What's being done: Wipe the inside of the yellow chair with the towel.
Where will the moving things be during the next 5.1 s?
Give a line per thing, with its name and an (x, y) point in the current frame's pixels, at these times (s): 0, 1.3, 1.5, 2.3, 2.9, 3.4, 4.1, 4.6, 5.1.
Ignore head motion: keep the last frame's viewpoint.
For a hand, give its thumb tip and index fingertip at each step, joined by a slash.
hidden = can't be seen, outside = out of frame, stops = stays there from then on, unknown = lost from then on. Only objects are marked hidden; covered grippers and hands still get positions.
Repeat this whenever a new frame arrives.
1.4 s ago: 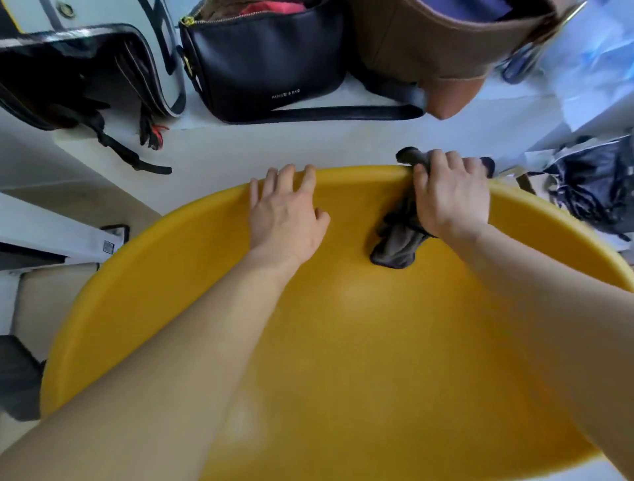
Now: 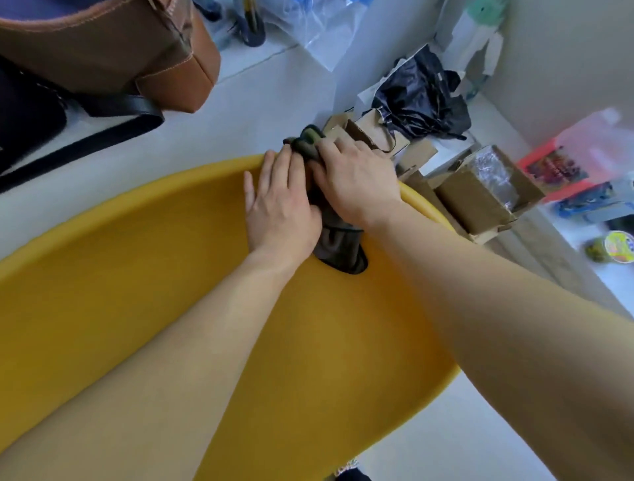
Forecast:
green and gray towel: (329, 213) (433, 360) (371, 403) (337, 448) outside outside (403, 397) outside outside
left hand: (305, 201)/(292, 149) (425, 380)/(422, 369) (367, 424)/(366, 414) (337, 451)/(336, 442) outside outside (393, 399)/(396, 392) outside outside
right hand: (316, 159)/(326, 154) (450, 364)/(464, 348) (390, 415)/(399, 413) (368, 430)/(369, 431) outside outside (426, 373)/(433, 368) outside outside

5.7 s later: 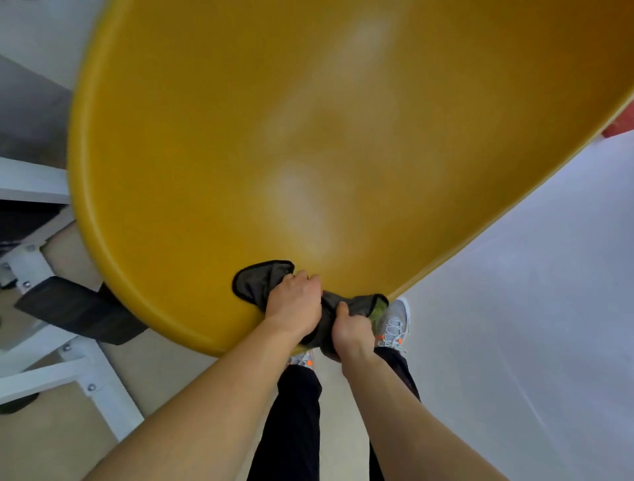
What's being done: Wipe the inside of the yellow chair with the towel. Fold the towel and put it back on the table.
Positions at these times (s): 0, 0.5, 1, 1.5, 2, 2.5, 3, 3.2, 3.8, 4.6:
green and gray towel: (325, 309) (293, 287) hidden hidden hidden hidden hidden hidden hidden hidden
left hand: (312, 291)/(315, 287) (235, 254)/(235, 254) unknown
right hand: (343, 302)/(337, 326) (292, 248)/(313, 268) unknown

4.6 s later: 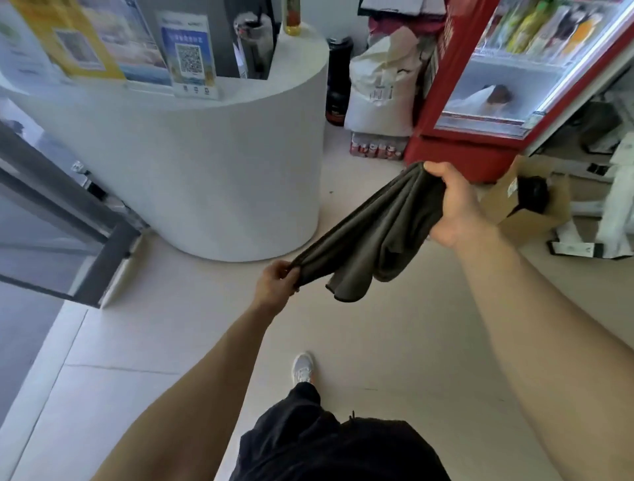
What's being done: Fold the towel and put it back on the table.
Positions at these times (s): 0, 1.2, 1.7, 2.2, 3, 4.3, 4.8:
green and gray towel: (381, 233) (452, 104) (433, 50) (440, 19) (430, 25) (412, 49) (409, 49)
left hand: (299, 272)/(299, 274) (448, 81)/(444, 82) (401, 97)/(396, 97) (404, 47)/(406, 50) (409, 55)/(407, 55) (373, 80)/(371, 79) (376, 77)/(377, 70)
right hand: (421, 165)/(411, 177) (444, 91)/(441, 88) outside/(424, 4) outside outside (414, 10)/(416, 6) (410, 11)/(408, 11)

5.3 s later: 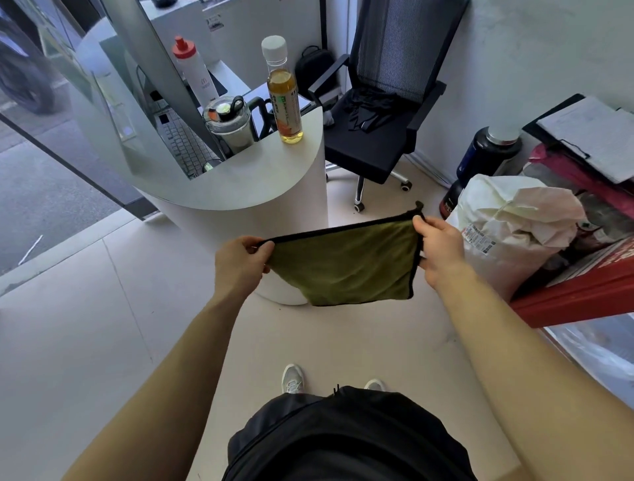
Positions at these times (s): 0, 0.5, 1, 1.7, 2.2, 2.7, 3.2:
green and gray towel: (345, 263) (339, 286) (331, 247) (305, 259) (301, 263) (278, 240) (240, 174)
left hand: (268, 243)/(269, 246) (336, 238)/(340, 249) (295, 225)/(288, 218) (294, 235)/(300, 222) (283, 250)/(269, 246) (257, 231)/(248, 224) (205, 173)/(184, 154)
right hand: (414, 217)/(413, 218) (335, 264)/(337, 252) (366, 206)/(352, 208) (340, 240)/(332, 216) (321, 252)/(333, 215) (292, 224)/(294, 219) (258, 162)/(268, 138)

